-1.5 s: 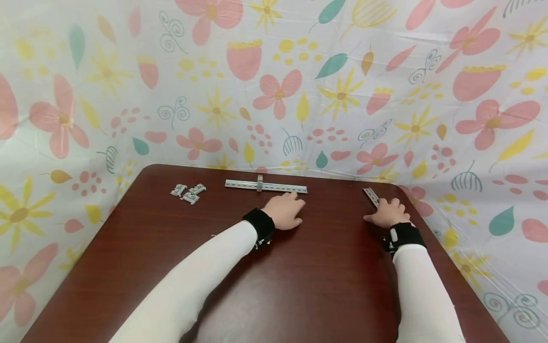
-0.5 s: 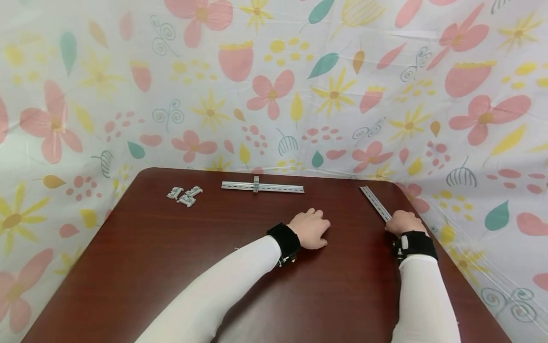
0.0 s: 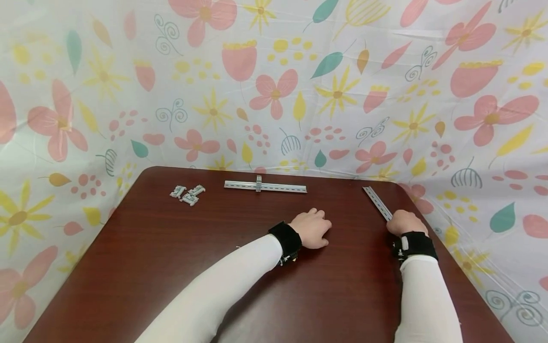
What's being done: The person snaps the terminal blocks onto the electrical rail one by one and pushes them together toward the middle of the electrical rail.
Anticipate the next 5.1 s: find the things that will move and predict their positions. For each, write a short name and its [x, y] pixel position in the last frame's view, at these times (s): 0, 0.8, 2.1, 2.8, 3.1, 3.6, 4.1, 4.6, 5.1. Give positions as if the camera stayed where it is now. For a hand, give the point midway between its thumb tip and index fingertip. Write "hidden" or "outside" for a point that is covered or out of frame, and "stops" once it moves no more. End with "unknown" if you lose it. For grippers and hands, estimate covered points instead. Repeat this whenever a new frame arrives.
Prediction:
slotted metal DIN rail: [384, 211] [366, 207] [304, 208] [281, 224] [274, 228] [266, 232] [264, 234] [262, 239] [262, 239]
left hand: [336, 237] [330, 230] [303, 207] [274, 225] [267, 231] [255, 236] [249, 238] [248, 243] [246, 243]
right hand: [403, 227] [384, 222] [323, 214] [303, 228] [296, 232] [290, 234] [289, 237] [288, 242] [287, 243]

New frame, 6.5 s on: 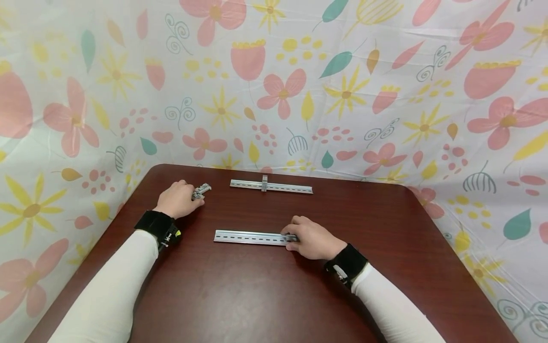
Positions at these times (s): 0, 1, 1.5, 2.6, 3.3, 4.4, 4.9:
gray terminal block: [196, 196] [197, 197] [199, 199] [226, 203] [246, 213] [257, 222] [260, 216]
left hand: [206, 200] [202, 204] [204, 206] [235, 204] [255, 217] [265, 223] [262, 219]
right hand: [293, 243] [293, 242] [292, 242] [291, 239] [271, 221] [267, 224] [271, 219]

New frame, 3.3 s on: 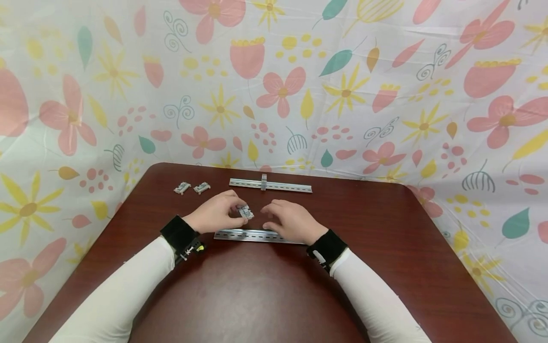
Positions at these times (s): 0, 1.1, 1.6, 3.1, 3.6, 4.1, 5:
gray terminal block: [245, 212] [256, 221] [259, 215] [258, 216] [259, 216] [262, 218] [259, 224]
left hand: [255, 216] [264, 222] [261, 218] [261, 211] [261, 213] [257, 230] [253, 237]

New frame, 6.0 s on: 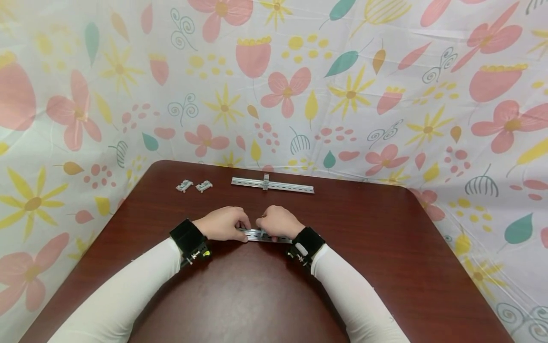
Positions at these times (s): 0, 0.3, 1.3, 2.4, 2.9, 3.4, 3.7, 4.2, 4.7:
left hand: [256, 237] [256, 237] [256, 237] [255, 239] [255, 238] [253, 231] [237, 207] [205, 181] [189, 176]
right hand: [272, 227] [272, 227] [270, 233] [269, 236] stops

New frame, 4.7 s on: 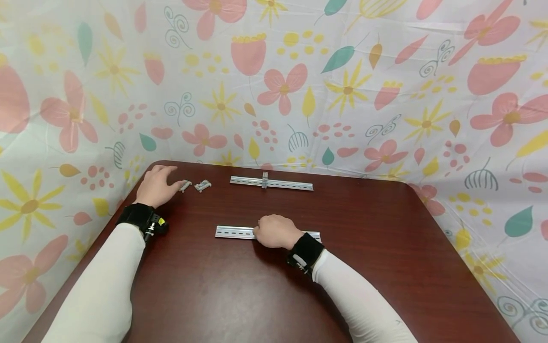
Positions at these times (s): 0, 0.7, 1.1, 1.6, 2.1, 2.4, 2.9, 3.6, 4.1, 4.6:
gray terminal block: [183, 186] [183, 185] [183, 187] [183, 189] [189, 190] [198, 189] [215, 192] [238, 199] [250, 205] [250, 207]
left hand: [188, 175] [192, 185] [195, 190] [195, 192] [201, 193] [210, 192] [225, 197] [246, 205] [257, 212] [259, 213]
right hand: [267, 235] [267, 235] [267, 235] [267, 234] [268, 236] [269, 236] [268, 234] [271, 216] [273, 205] [268, 207]

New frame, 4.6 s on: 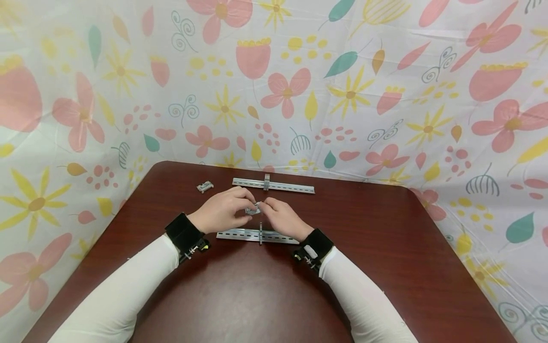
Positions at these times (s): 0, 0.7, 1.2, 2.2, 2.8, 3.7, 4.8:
gray terminal block: [253, 209] [256, 202] [255, 198] [260, 194] [260, 196] [269, 205] [269, 229]
left hand: [261, 215] [260, 208] [257, 202] [261, 198] [264, 203] [258, 230] [257, 237]
right hand: [270, 209] [272, 203] [272, 200] [271, 199] [272, 202] [280, 206] [281, 225]

